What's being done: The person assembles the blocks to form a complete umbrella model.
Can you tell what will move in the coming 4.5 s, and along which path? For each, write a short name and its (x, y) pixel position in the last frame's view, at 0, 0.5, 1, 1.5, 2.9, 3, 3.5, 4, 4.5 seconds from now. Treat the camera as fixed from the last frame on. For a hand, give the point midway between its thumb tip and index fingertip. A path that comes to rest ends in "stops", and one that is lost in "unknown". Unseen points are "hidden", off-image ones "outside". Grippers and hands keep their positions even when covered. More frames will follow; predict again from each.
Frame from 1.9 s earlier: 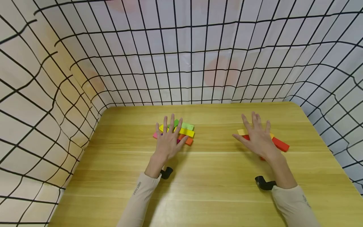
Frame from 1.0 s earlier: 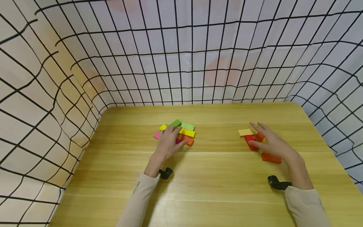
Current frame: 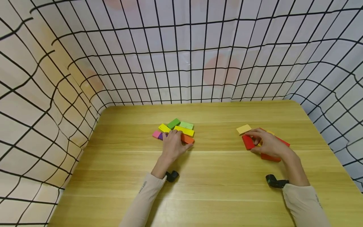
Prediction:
orange block: (187, 139) (189, 140) (191, 142) (194, 141) (207, 135) stops
short red block: (248, 142) (246, 142) (245, 142) (238, 142) (215, 150) (215, 150) (211, 149) stops
left hand: (190, 141) (191, 142) (193, 141) (197, 141) (208, 134) stops
right hand: (249, 143) (246, 143) (245, 142) (240, 143) (219, 149) (218, 150) (215, 148) stops

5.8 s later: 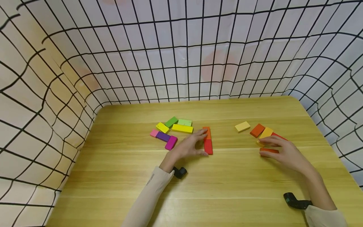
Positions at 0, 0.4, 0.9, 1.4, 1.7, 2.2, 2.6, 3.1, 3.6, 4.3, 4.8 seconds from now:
orange block: (269, 151) (270, 153) (256, 151) (254, 155) (252, 155) (242, 153) (240, 155) (221, 158) (210, 160) stops
right hand: (261, 147) (268, 152) (256, 150) (257, 154) (253, 154) (246, 152) (240, 155) (222, 158) (212, 160) (211, 159) (224, 142)

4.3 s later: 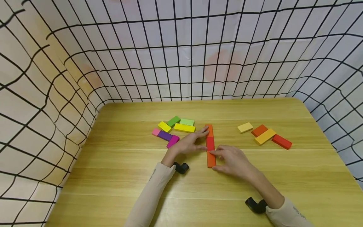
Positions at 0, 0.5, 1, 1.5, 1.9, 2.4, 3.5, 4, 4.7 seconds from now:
long amber block: (265, 136) (265, 136) (265, 136) (265, 136) (265, 137) (263, 137) (226, 120) (220, 122) (219, 122)
right hand: (213, 160) (227, 142) (247, 127) (261, 129) (266, 135) (265, 135) (229, 120) (222, 121) (222, 122)

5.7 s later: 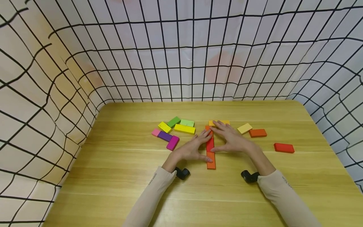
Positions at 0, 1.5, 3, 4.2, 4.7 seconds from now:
long yellow block: (185, 129) (185, 129) (203, 121) (199, 122) (199, 123)
light green block: (187, 123) (187, 123) hidden (176, 121) (178, 121)

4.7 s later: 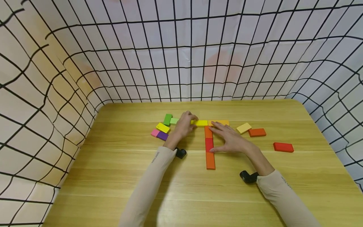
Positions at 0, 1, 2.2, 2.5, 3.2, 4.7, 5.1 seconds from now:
short pale yellow block: (244, 128) (244, 128) (243, 127) (242, 128) (235, 121) (231, 118) (231, 118)
left hand: (200, 123) (207, 123) (217, 145) stops
right hand: (212, 138) (221, 128) (242, 127) (241, 127) (237, 122) (233, 118) (240, 119)

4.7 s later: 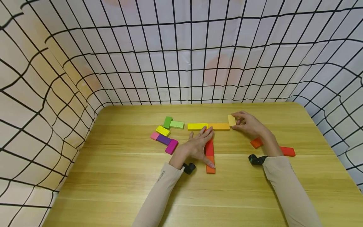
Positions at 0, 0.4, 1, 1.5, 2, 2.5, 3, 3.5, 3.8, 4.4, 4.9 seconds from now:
dark orange block: (257, 143) (257, 143) (259, 142) (254, 135) (253, 135) (252, 134) (251, 134) (248, 129) (242, 118) (225, 107) (223, 110)
right hand: (234, 120) (241, 121) (256, 140) (253, 134) (255, 134) (254, 133) (255, 133) (251, 128) (246, 118) (229, 107) (228, 110)

